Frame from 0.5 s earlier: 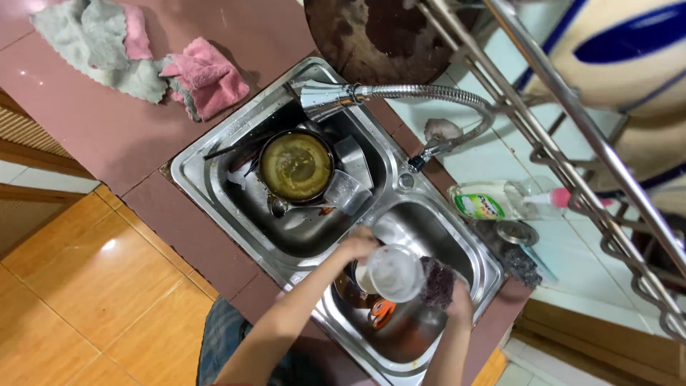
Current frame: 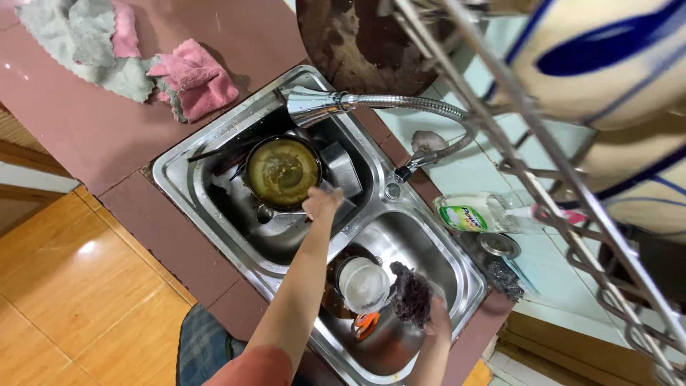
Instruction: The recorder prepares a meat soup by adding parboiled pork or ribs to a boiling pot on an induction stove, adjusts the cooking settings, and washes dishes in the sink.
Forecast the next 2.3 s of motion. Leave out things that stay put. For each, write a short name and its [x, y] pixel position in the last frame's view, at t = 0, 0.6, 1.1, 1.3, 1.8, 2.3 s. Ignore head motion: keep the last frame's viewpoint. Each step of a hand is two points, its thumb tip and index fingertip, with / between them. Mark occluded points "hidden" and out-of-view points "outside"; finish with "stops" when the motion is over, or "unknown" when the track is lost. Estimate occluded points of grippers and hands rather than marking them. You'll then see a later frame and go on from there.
clear plastic cup: [331, 203] [342, 193] [289, 179] [297, 194] [295, 165] [311, 185]
dark purple scouring pad: [411, 295] [401, 308] [403, 332] [395, 334] [380, 321] [376, 307]
left hand: [339, 190]/[311, 192] [325, 194]/[318, 160] [292, 176]/[288, 157] [297, 174]/[284, 160] [288, 180]/[302, 148] [292, 189]/[288, 150]
right hand: [431, 285]/[422, 278] [420, 299]/[404, 285] [436, 333]/[416, 312] [429, 329]/[411, 310] [403, 307]/[382, 298] [392, 301]/[380, 288]

